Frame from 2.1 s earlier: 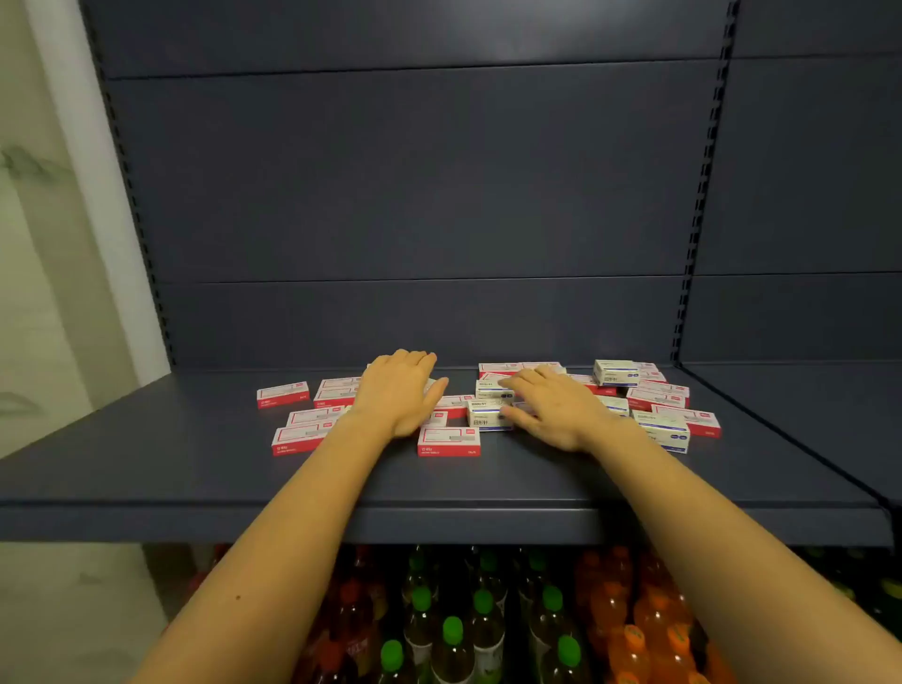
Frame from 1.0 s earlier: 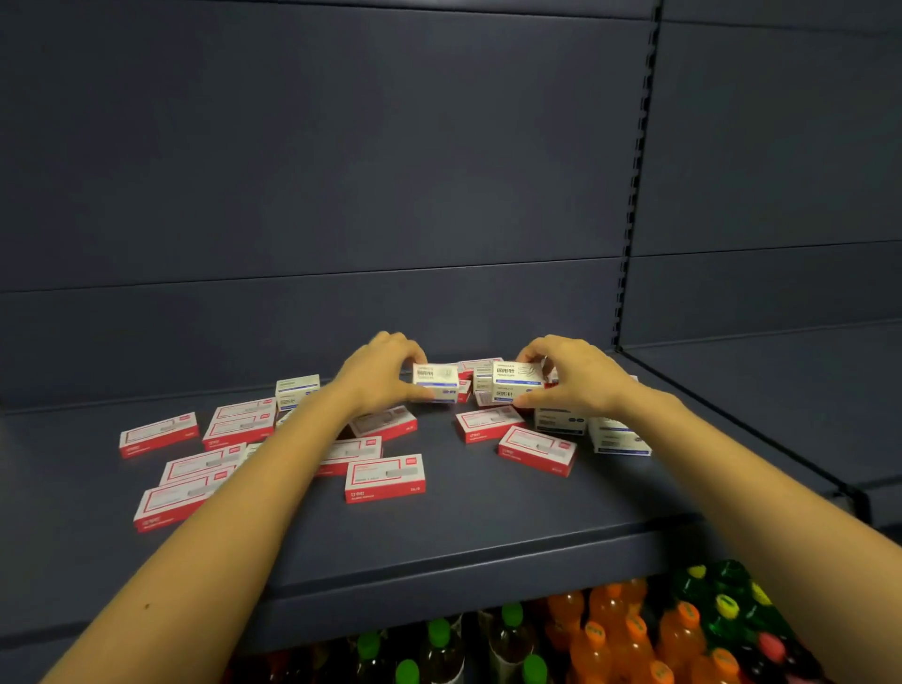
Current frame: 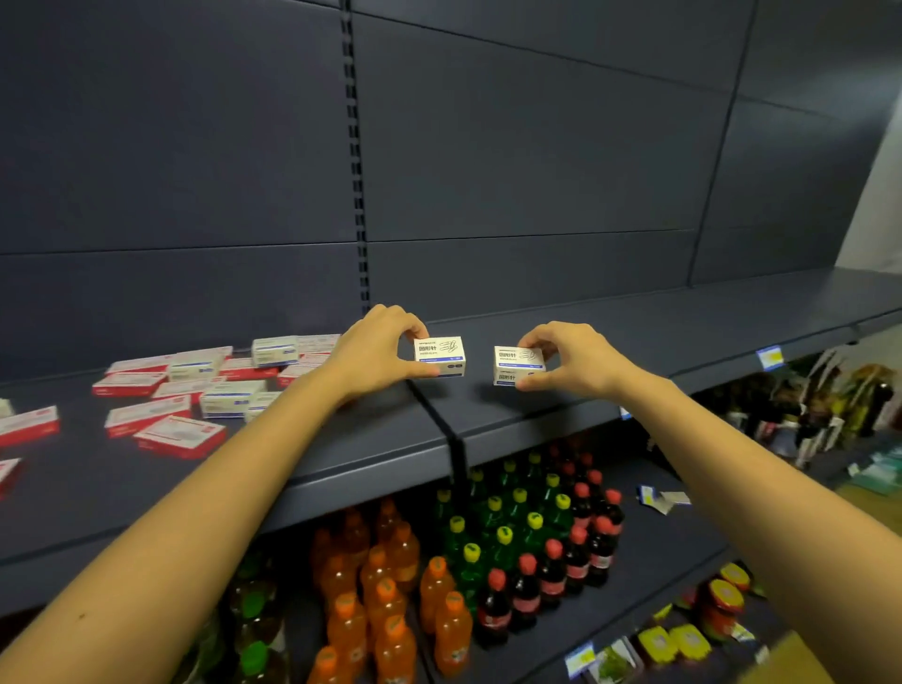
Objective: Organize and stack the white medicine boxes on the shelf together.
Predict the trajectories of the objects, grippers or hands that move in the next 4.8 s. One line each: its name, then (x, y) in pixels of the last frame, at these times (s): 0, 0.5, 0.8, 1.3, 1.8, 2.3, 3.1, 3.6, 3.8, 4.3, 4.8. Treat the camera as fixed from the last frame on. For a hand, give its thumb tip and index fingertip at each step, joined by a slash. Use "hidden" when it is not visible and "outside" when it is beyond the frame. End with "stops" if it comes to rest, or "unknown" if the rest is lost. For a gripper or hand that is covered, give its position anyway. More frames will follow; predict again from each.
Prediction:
white medicine box with blue stripe: (440, 355) (553, 355) (564, 347) (571, 356) stops
white medicine box with blue stripe: (519, 365) (616, 351) (625, 338) (613, 347) hidden hidden hidden hidden hidden (608, 345) (608, 345)
white medicine box with blue stripe: (230, 399) (230, 399) (230, 399) (230, 399) (230, 399) (230, 399) (230, 399) (234, 398) (236, 400) (296, 363) (503, 367)
white medicine box with blue stripe: (262, 406) (262, 406) (262, 406) (262, 406) (262, 406) (262, 406) (277, 410) (289, 364) (301, 367) (383, 365) (581, 380)
left hand: (439, 366)/(429, 337) (559, 363)/(542, 337) (570, 354)/(552, 334) (576, 341)/(555, 341) (455, 348)/(422, 347) (275, 440)/(207, 425) (171, 405)/(151, 384) (228, 399)/(226, 364) (232, 410)/(237, 384) (296, 380)/(296, 348) (507, 386)/(497, 354)
right hand: (514, 383)/(516, 350) (615, 365)/(608, 338) (625, 351)/(615, 326) (616, 361)/(599, 342) (523, 330)/(497, 314) (379, 406)/(345, 382) (271, 424)/(291, 395) (278, 380)/(288, 344) (287, 383)/(305, 347) (367, 385)/(388, 351) (574, 400)/(584, 365)

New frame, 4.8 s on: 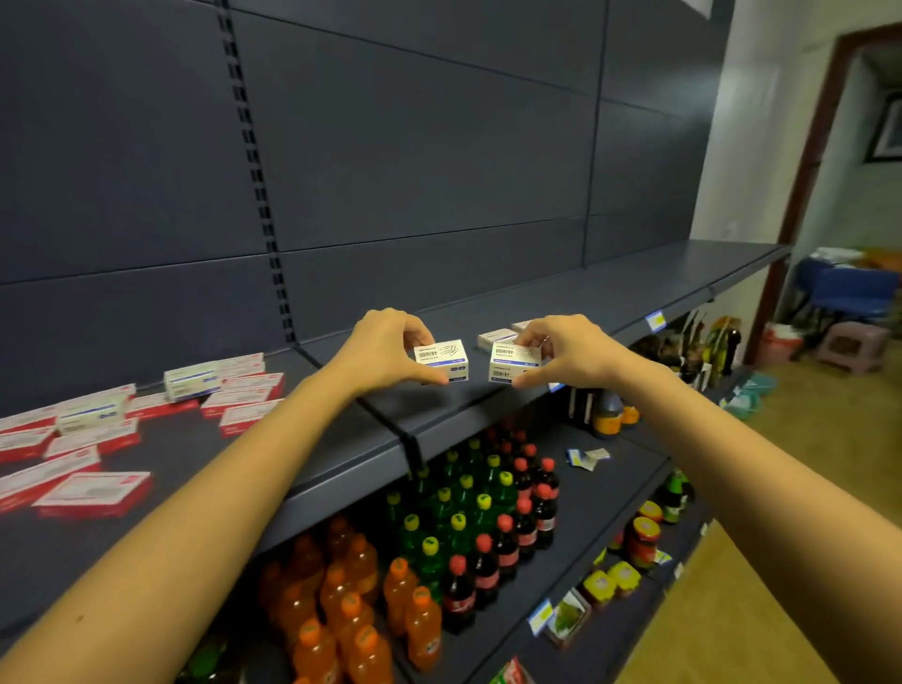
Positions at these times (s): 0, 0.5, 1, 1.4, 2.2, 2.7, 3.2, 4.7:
white medicine box with blue stripe: (443, 361) (527, 358) (519, 349) stops
white medicine box with blue stripe: (514, 362) (594, 348) (563, 330) (550, 337) stops
red and white medicine box: (47, 475) (47, 475) (47, 475) (47, 475) (47, 475) (47, 475) (47, 475) (184, 401)
red and white medicine box: (93, 492) (93, 492) (93, 492) (93, 492) (93, 492) (93, 492) (93, 492) (280, 387)
left hand: (450, 379)/(435, 350) (543, 367)/(517, 342) (534, 353)/(508, 336) (533, 328)/(508, 328) (396, 392)/(356, 404) (42, 599)/outside outside (178, 414)/(181, 375)
right hand: (511, 381)/(515, 349) (599, 364)/(592, 337) (569, 339)/(556, 316) (557, 344)/(545, 322) (447, 369)/(415, 356) (205, 489)/(170, 479) (86, 526)/(154, 480) (288, 398)/(292, 365)

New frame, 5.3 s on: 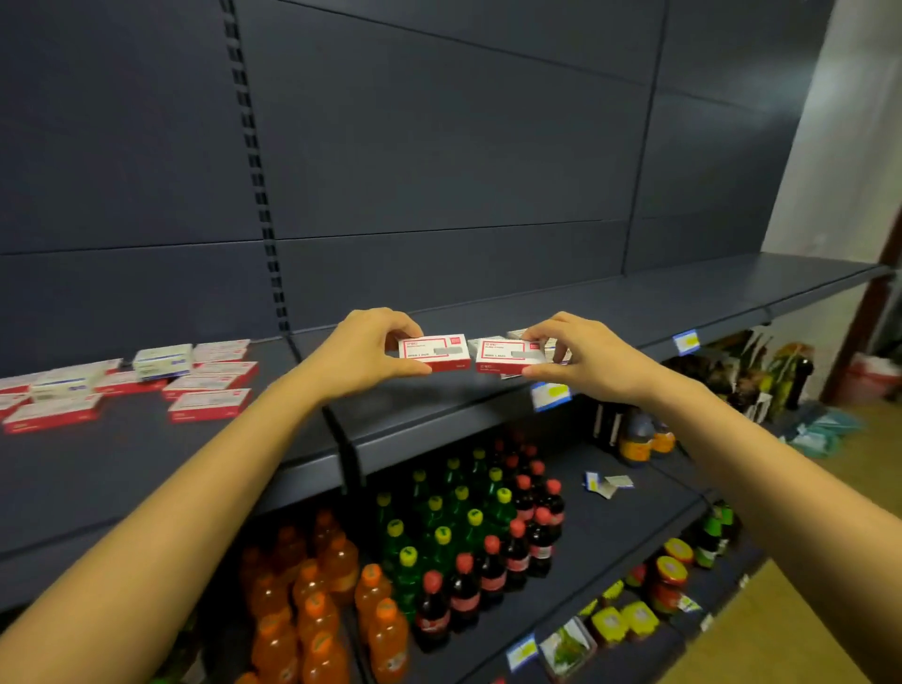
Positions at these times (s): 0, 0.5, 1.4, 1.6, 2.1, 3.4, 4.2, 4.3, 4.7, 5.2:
red and white medicine box: (434, 351) (576, 333) (640, 308) (642, 314) stops
red and white medicine box: (510, 355) (650, 331) (682, 296) (677, 299) (666, 310) stops
red and white medicine box: (209, 405) (209, 405) (209, 405) (209, 405) (209, 405) (209, 405) (207, 401) (205, 403) (253, 374) (287, 381)
left hand: (433, 366)/(427, 335) (579, 342)/(566, 318) (644, 313)/(629, 302) (647, 317)/(630, 307) (627, 297)/(610, 292) (368, 482)/(305, 473) (140, 399)/(117, 393) (145, 399)/(131, 391) (176, 394)/(187, 388) (190, 398)/(192, 381)
right hand: (521, 366)/(517, 332) (660, 339)/(649, 315) (689, 302)/(676, 289) (685, 304)/(669, 293) (670, 303)/(645, 289) (423, 407)/(381, 391) (205, 413)/(261, 385) (204, 415)/(255, 389) (244, 386)/(259, 365) (275, 393)/(301, 372)

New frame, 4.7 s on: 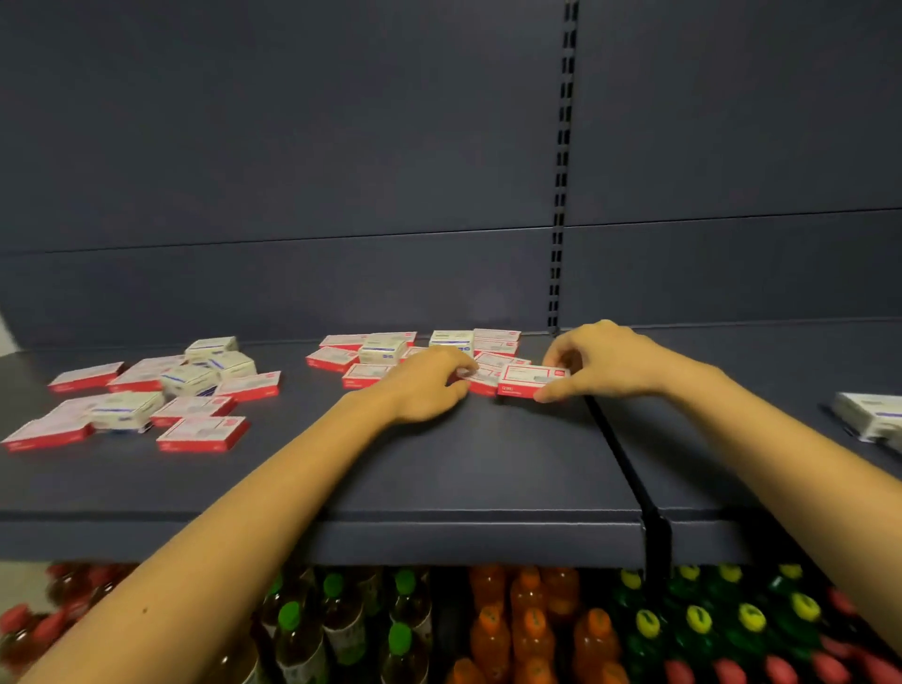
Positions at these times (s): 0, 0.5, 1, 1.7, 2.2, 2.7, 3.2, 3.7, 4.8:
red and white medicine box: (481, 379) (484, 386) (586, 369) outside outside outside outside outside hidden
red and white medicine box: (533, 381) (563, 397) (703, 411) outside outside outside outside outside outside
left hand: (461, 384)/(469, 379) (471, 390)/(472, 372) (572, 382)/(575, 352) outside outside outside outside outside (808, 598)/(691, 551)
right hand: (529, 396)/(541, 372) (558, 412)/(584, 390) (697, 428)/(720, 400) outside outside outside outside outside (835, 522)/(753, 465)

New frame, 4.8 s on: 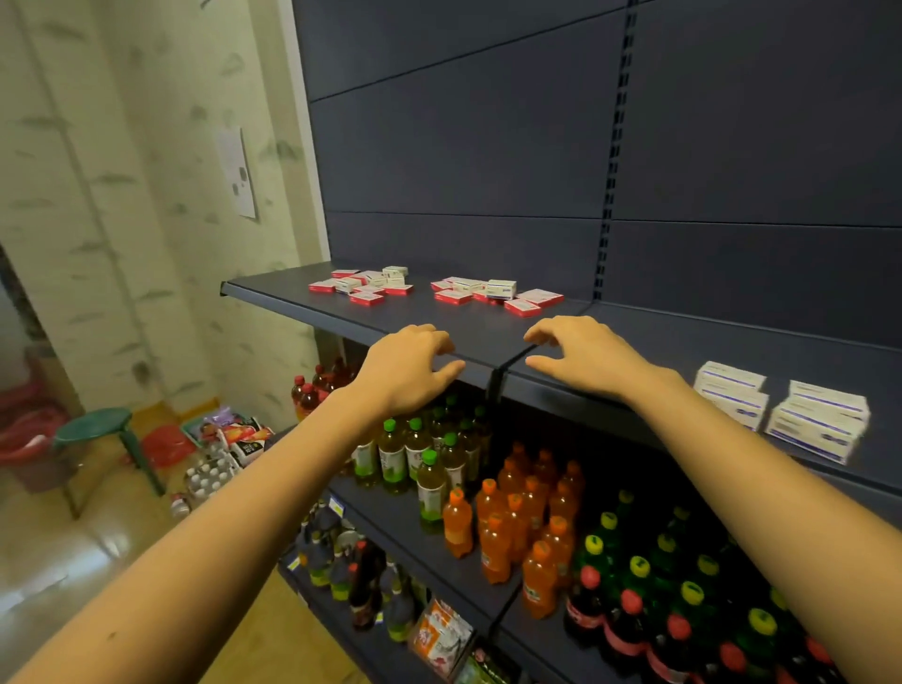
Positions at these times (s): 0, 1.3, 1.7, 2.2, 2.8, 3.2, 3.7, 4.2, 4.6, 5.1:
white medicine box with blue stripe: (500, 288) (500, 288) (506, 298) (533, 283) (692, 334) (740, 375) stops
red and white medicine box: (521, 306) (531, 301) (547, 302) (577, 297) (796, 346) outside outside outside outside outside
left hand: (466, 355)/(453, 341) (485, 283)/(484, 272) (496, 311)/(503, 290) (519, 289)/(526, 277) (663, 342)/(678, 323) (722, 381)/(730, 359) outside outside outside (901, 371)/(847, 354)
right hand: (525, 356)/(521, 334) (528, 305)/(552, 299) (541, 305)/(568, 299) (569, 300)/(600, 290) (785, 357)/(830, 343) outside outside outside outside outside

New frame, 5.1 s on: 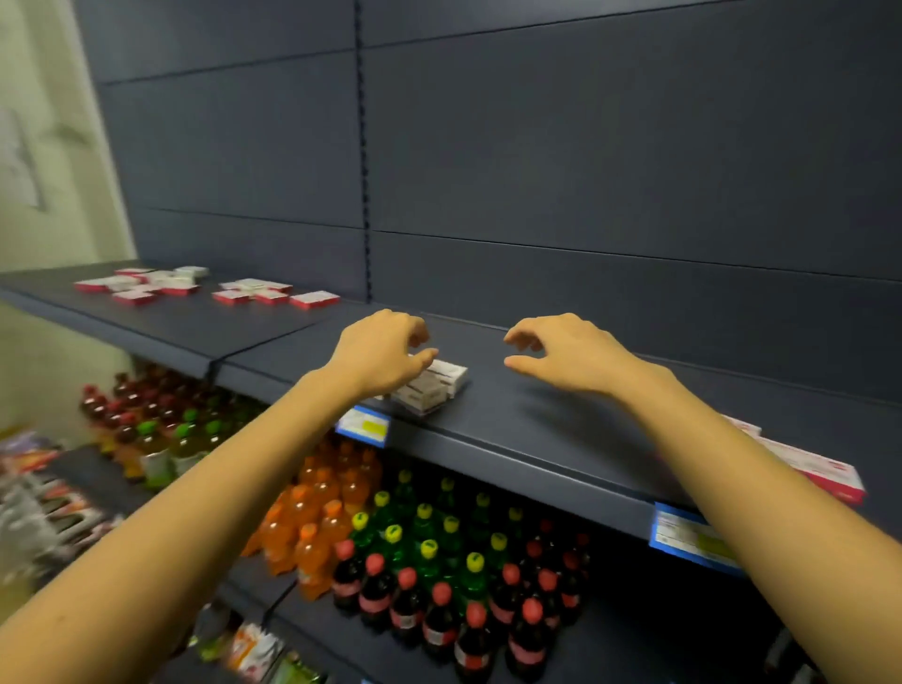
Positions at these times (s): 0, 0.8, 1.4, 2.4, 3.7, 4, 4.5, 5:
red and white medicine box: (231, 296) (231, 296) (231, 296) (228, 294) (293, 290) (338, 325) (507, 392) (659, 463)
red and white medicine box: (269, 296) (269, 296) (269, 296) (269, 289) (314, 310) (372, 364) (564, 459) (796, 469)
left hand: (438, 343)/(427, 334) (109, 333)/(107, 328) (124, 304)/(128, 301) (217, 291)/(233, 282) (273, 296)/(296, 282) (311, 332)/(342, 313) (478, 399)/(508, 371) (642, 470)/(659, 430)
right hand: (502, 353)/(500, 333) (198, 340)/(210, 328) (195, 311)/(210, 305) (261, 288)/(286, 281) (301, 315)/(333, 301) (357, 372)/(396, 355) (553, 469)/(607, 446) (796, 484)/(835, 460)

